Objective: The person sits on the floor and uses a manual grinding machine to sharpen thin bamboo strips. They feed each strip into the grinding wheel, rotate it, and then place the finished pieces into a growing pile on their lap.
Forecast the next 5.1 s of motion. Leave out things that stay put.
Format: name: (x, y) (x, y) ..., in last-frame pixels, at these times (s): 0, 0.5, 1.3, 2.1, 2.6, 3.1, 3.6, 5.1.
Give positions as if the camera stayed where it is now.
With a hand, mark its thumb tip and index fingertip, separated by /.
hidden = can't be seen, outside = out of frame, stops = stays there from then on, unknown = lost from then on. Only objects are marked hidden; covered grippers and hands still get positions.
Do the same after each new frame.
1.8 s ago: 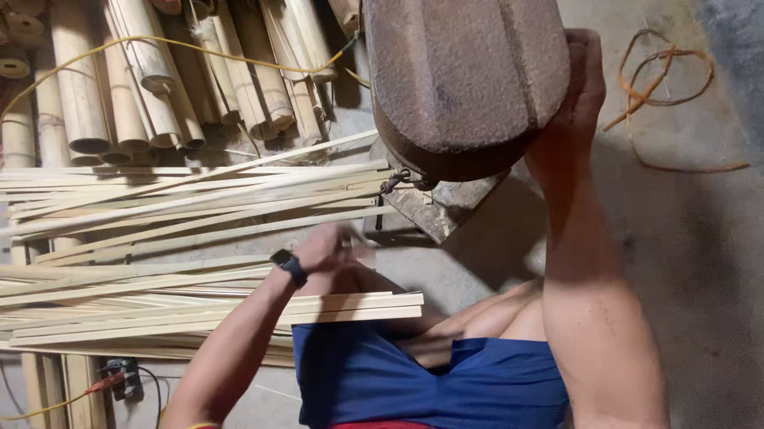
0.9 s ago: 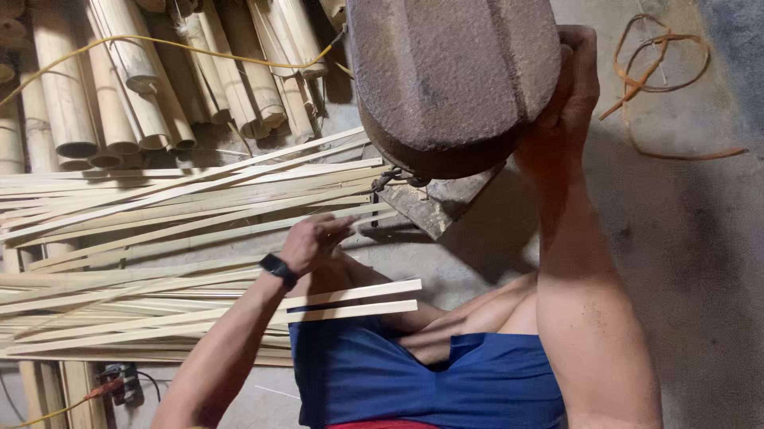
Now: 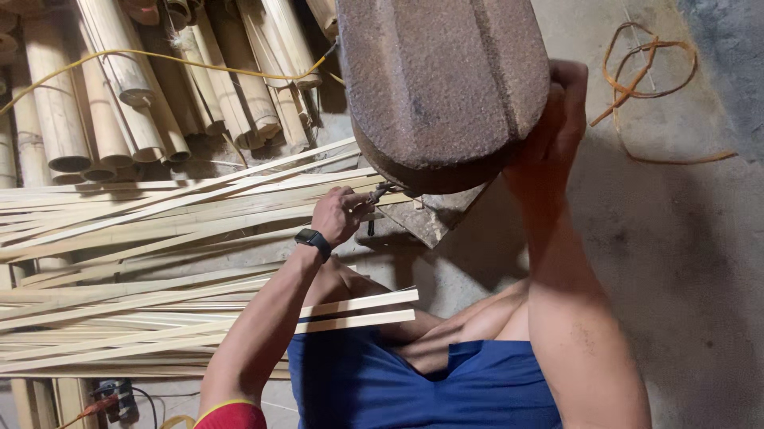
drill press feed lever with black knob: (556, 91) (542, 142) (535, 166) (547, 69) (549, 71) (543, 80) (551, 111) (541, 127)
thin bamboo strip: (212, 327) (212, 327) (212, 327) (212, 327) (212, 276) (212, 231) stops
left hand: (370, 208)/(369, 199) (370, 208)/(370, 199) (372, 207)/(368, 201) (339, 208)/(338, 193) (357, 236)/(362, 229) (370, 206)/(365, 203) stops
right hand: (540, 92)/(518, 95) (532, 143)/(531, 152) (543, 165)/(528, 162) (549, 74)/(515, 64) (545, 77)/(508, 88) (545, 83)/(512, 85) (546, 107)/(524, 111) (505, 126)/(515, 130)

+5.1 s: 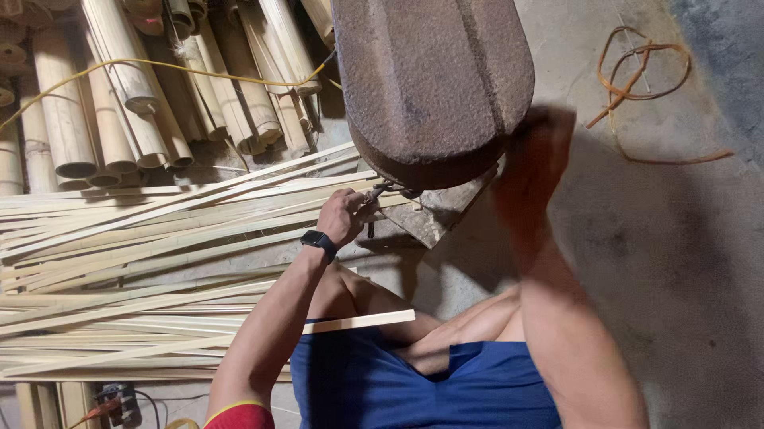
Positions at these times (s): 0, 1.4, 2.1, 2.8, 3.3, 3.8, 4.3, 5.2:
drill press feed lever with black knob: (537, 126) (541, 78) (549, 81) (546, 139) (538, 151) (532, 166) (525, 178) (560, 69)
thin bamboo strip: (210, 342) (215, 240) (221, 238) (221, 236) (221, 237) (219, 237) (219, 236) (193, 240)
left hand: (375, 209)/(368, 206) (374, 209)/(363, 212) (383, 212)/(376, 204) (383, 210)/(373, 206) (382, 208)/(374, 205) (383, 208)/(371, 207) (385, 211)/(377, 204) (294, 224)/(287, 194)
right hand: (502, 126)/(511, 130) (542, 79)/(509, 87) (547, 85)/(520, 83) (525, 137)/(529, 139) (512, 154)/(531, 144) (512, 156)/(520, 173) (509, 168)/(516, 176) (536, 97)/(532, 76)

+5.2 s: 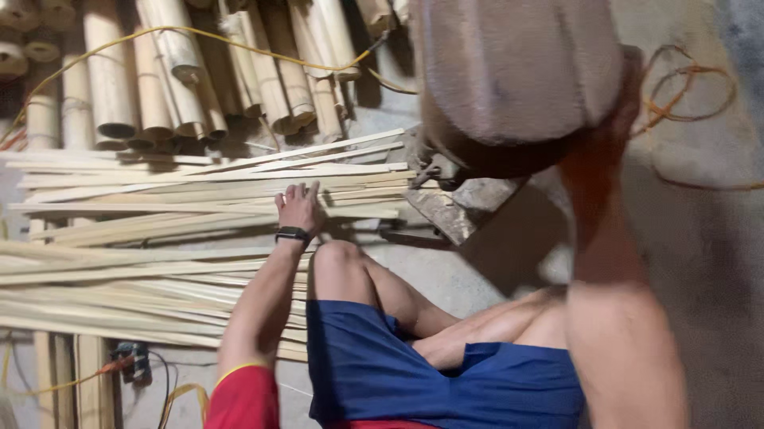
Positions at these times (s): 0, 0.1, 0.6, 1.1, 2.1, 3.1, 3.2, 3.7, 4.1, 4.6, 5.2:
drill press feed lever with black knob: (627, 74) hidden hidden hidden hidden hidden hidden (545, 197) (545, 197) (545, 197) (613, 58)
bundle of bamboo strips: (137, 296) (137, 296) (137, 296) (157, 291) (169, 282) (188, 356) (216, 354) (219, 341) (228, 348) stops
thin bamboo strip: hidden hidden hidden hidden hidden hidden hidden hidden (201, 252) (238, 224) (243, 227)
left hand: (319, 205)/(317, 174) (317, 196)/(290, 169) (254, 320)/(229, 365) (283, 314)/(287, 321) (255, 277)/(268, 267) (329, 328)/(323, 319) (336, 332)/(345, 333) (319, 308)/(302, 280) (316, 262)/(338, 240) (404, 235)/(411, 225) (411, 209)/(403, 206)
right hand: (608, 96)/(601, 78) (586, 117)/(594, 93) (359, 268)/(376, 229) (294, 269)/(310, 221) (298, 299)/(289, 259) (368, 329)/(347, 297) (354, 331)/(340, 295) (349, 297)/(340, 288) (423, 262)/(429, 247) (555, 230)/(553, 215) (590, 62)/(575, 59)

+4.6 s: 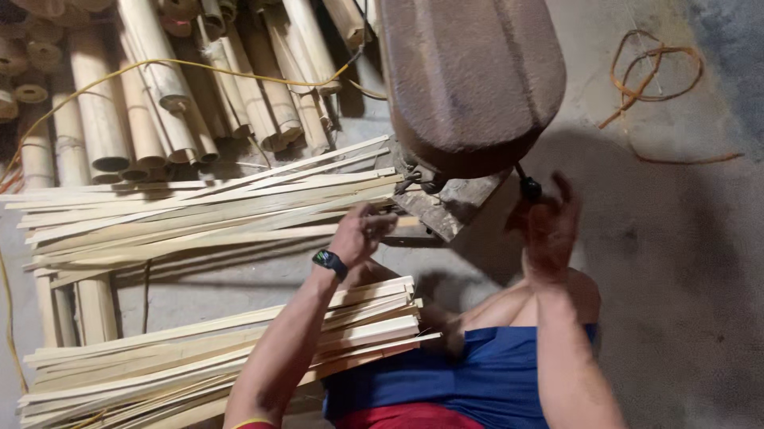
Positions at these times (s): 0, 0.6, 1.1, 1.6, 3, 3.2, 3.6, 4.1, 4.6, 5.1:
drill press feed lever with black knob: (530, 188) (552, 35) (566, 30) (586, 92) (555, 164) (554, 169) (549, 179) (565, 32) hidden hidden
thin bamboo strip: hidden hidden hidden hidden hidden hidden hidden hidden (212, 324) (218, 289)
left hand: (387, 230)/(393, 219) (391, 204)/(383, 202) (394, 200)/(390, 194) (395, 201)/(390, 194) (393, 197)/(386, 187) (392, 192)/(381, 187) (393, 198)/(382, 194) (388, 195)/(377, 191) (353, 297)/(357, 288) (354, 241)/(367, 230)
right hand: (525, 204)/(522, 191) (531, 42)/(519, 41) (567, 28)/(527, 17) (573, 87)/(557, 85) (580, 173)/(546, 163) (576, 177)/(544, 165) (570, 181)/(545, 174) (564, 33)/(521, 33) (584, 30)/(527, 32) (579, 38)/(522, 40)

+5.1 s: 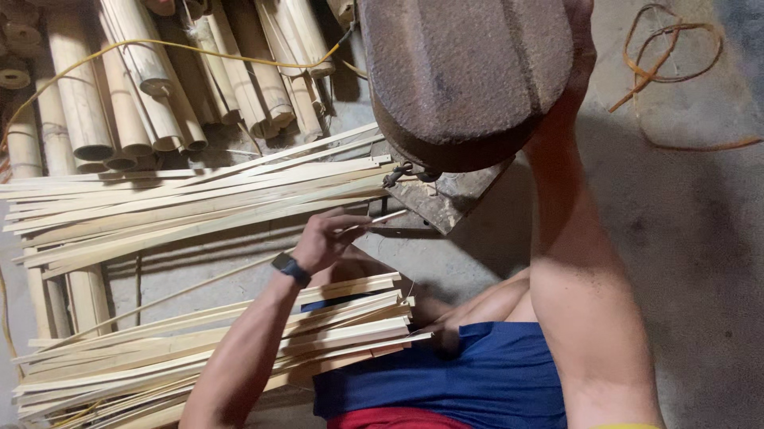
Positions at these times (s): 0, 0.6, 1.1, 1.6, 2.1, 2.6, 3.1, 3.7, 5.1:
drill press feed lever with black knob: hidden (561, 30) (568, 34) (585, 83) (568, 117) (566, 124) (554, 139) (538, 147) (537, 62)
thin bamboo strip: (221, 279) (226, 230) (229, 231) (230, 228) (231, 228) (231, 229) (227, 227) (227, 224) hidden
left hand: (356, 233)/(370, 221) (386, 194)/(382, 190) (388, 200)/(382, 197) (386, 197)/(383, 193) (393, 194)/(383, 195) (391, 194)/(381, 195) (389, 192)/(383, 187) (387, 189)/(386, 185) (380, 203)/(380, 195)
right hand: (588, 19)/(527, 22) (582, 26)/(525, 47) (589, 32)/(533, 44) (606, 90)/(555, 82) (604, 123)/(555, 109) (600, 132)/(551, 117) (584, 147)/(544, 130) (564, 153)/(536, 137) (559, 64)/(503, 78)

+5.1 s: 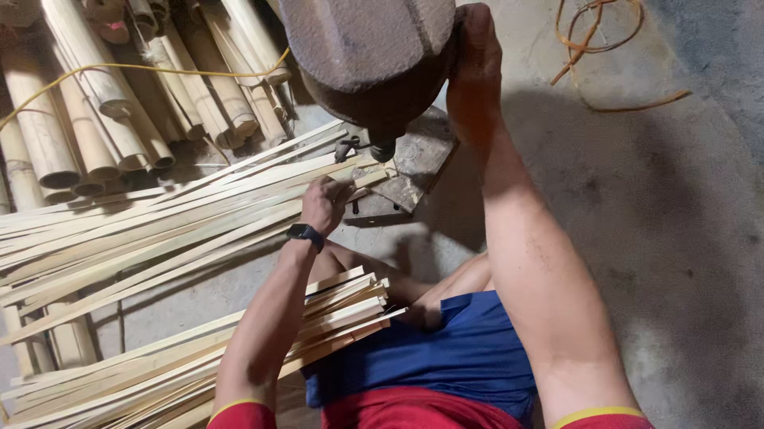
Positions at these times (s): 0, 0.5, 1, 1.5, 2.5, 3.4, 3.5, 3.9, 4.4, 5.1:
drill press feed lever with black knob: (466, 26) (470, 25) (473, 32) (476, 73) (477, 111) (475, 14) (475, 16) (468, 21) (468, 26) (474, 79)
thin bamboo strip: (197, 250) (198, 234) (197, 230) (198, 233) (197, 233) hidden hidden hidden hidden hidden
thin bamboo strip: (191, 331) (191, 331) (191, 331) (191, 331) (191, 331) (179, 326) (179, 306) (186, 244) (191, 238) (196, 234)
left hand: (351, 188)/(351, 181) (350, 183)/(352, 174) (348, 176)/(352, 169) (352, 177)/(354, 171) (353, 177)/(354, 172) (318, 275)/(328, 273) (319, 243)/(326, 241) (347, 187)/(352, 182) (357, 180)/(344, 178) (351, 177)/(345, 168)
right hand: (483, 25)/(440, 47) (489, 34)/(447, 42) (490, 30)/(452, 38) (503, 65)/(469, 68) (498, 99)/(472, 102) (494, 8)/(442, 17) (495, 9)/(447, 19) (488, 12)/(445, 30) (487, 18)/(446, 38) (503, 71)/(466, 74)

